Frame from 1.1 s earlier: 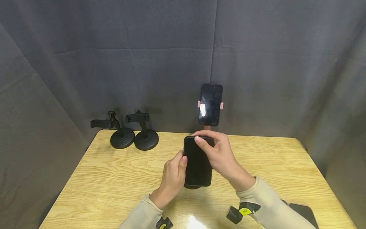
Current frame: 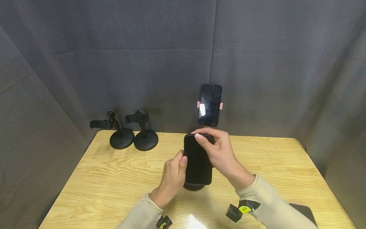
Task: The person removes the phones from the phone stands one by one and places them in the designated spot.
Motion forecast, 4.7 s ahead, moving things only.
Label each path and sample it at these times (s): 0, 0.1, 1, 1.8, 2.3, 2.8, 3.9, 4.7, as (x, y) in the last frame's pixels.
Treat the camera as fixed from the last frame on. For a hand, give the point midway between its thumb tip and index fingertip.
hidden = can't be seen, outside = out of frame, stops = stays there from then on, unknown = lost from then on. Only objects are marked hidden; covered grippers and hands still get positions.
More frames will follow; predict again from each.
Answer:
left hand: (188, 155) (187, 155) (187, 156) (189, 160) (191, 161) stops

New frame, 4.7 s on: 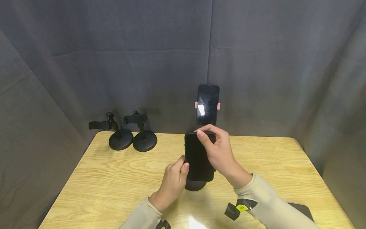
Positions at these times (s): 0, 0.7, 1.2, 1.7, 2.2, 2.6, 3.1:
black smartphone: (200, 156) (197, 154) (198, 152) (197, 150) (198, 147) (197, 146) (205, 128)
black phone stand with round base: (196, 184) (195, 183) (194, 182) (194, 180) (194, 179) stops
right hand: (196, 132) (193, 129) (193, 126) (193, 124) (194, 120) (194, 119) (206, 99)

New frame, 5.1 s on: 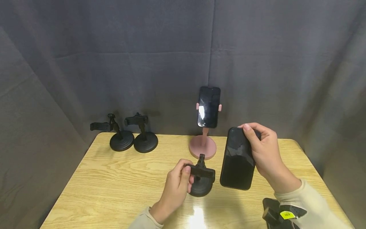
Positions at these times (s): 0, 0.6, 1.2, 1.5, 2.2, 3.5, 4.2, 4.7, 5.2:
black smartphone: (239, 158) (241, 162) (242, 169) (242, 172) (244, 177) (249, 190) (253, 196) (256, 199) (256, 201)
black phone stand with round base: (201, 177) (201, 177) (197, 174) (195, 172) (188, 165) (184, 158) (181, 150) (179, 145) (176, 141)
left hand: (193, 164) (193, 163) (191, 158) (189, 154) (181, 147) (175, 138) (172, 130) (170, 125) (169, 121)
right hand: (238, 126) (240, 131) (240, 138) (240, 140) (242, 146) (245, 159) (248, 165) (251, 169) (251, 171)

